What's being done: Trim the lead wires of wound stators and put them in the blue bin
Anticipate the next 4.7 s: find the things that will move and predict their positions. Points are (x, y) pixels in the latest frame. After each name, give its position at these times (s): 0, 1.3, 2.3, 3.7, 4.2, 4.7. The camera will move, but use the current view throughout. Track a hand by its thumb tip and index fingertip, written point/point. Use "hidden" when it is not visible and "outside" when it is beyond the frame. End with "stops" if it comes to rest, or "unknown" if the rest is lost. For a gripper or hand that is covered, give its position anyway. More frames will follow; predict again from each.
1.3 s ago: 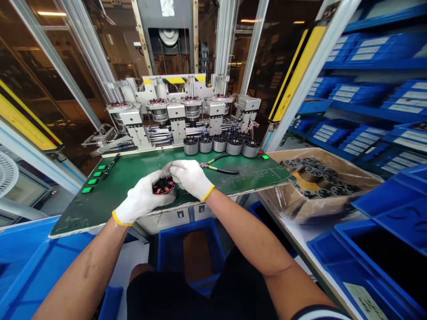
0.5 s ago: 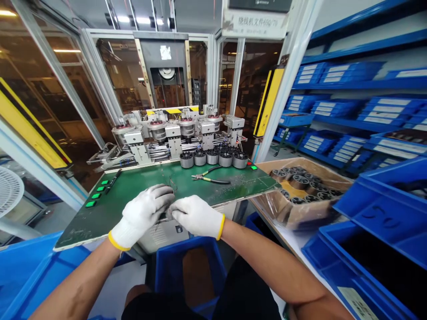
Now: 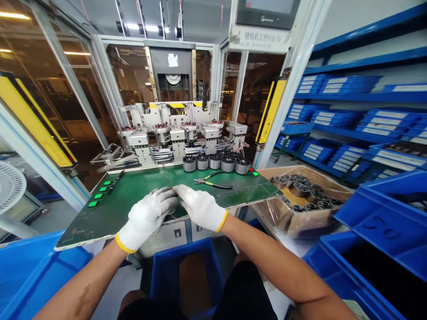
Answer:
copper-wound stator with lead wires: hidden (168, 204) (169, 195) (167, 199) stops
left hand: (170, 206)/(177, 200) (179, 183)/(179, 184) (171, 209)/(176, 201) (173, 209)/(169, 180) (170, 209)/(168, 187) (174, 208)/(172, 187)
right hand: (183, 200)/(174, 188) (182, 213)/(183, 213) (182, 195)/(175, 184) unknown

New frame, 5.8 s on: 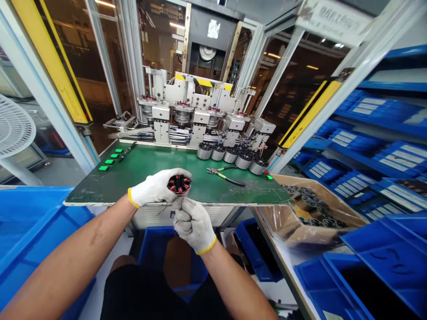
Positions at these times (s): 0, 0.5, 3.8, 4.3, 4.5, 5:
copper-wound stator with lead wires: (179, 188) (179, 188) (191, 255) (176, 259) (169, 261) (151, 267)
wire cutters with green and black handles: (222, 173) (222, 173) (222, 173) (222, 173) (223, 175) (238, 196)
left hand: (175, 197)/(189, 178) (174, 199)/(187, 173) (260, 245)/(254, 245) unknown
right hand: (183, 201)/(179, 207) (184, 215)/(177, 226) (169, 272)/(169, 269) (202, 204)/(195, 172) (220, 181)/(224, 166) (243, 204)/(238, 184)

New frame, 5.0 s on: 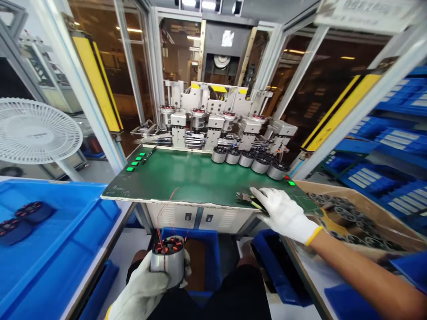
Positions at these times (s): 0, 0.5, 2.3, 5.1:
copper-wound stator with lead wires: (167, 260) (179, 270) hidden (4, 229)
wire cutters with green and black handles: (254, 202) (222, 250) (209, 269) (203, 171)
left hand: (164, 276)/(179, 251) (183, 282)/(186, 258) unknown
right hand: (261, 210)/(254, 189) (247, 258)/(217, 234) (235, 289)/(208, 252) (202, 175)/(207, 166)

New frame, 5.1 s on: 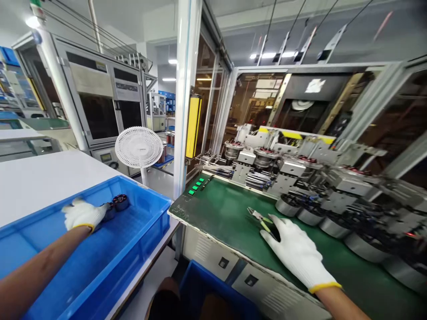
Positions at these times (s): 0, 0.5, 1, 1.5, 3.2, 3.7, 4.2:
wire cutters with green and black handles: (264, 222) (265, 227) (265, 230) stops
left hand: (114, 200)/(77, 202) (213, 230)/(224, 224) (260, 217)/(247, 214) (250, 200)/(242, 202) unknown
right hand: (265, 230)/(271, 218) (270, 238)/(275, 229) (267, 240)/(274, 230) (293, 226)/(288, 222) unknown

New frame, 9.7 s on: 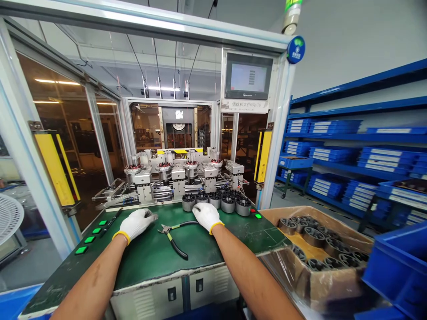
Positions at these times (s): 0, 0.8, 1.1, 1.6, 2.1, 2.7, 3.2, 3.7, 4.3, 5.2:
left hand: (158, 215)/(150, 221) (157, 215)/(150, 222) (158, 214)/(151, 221) (157, 215)/(150, 221) (157, 216)/(150, 222) (157, 216)/(151, 221) (157, 215)/(151, 221) (157, 214)/(151, 221) (157, 215)/(151, 221) (154, 249)/(151, 230)

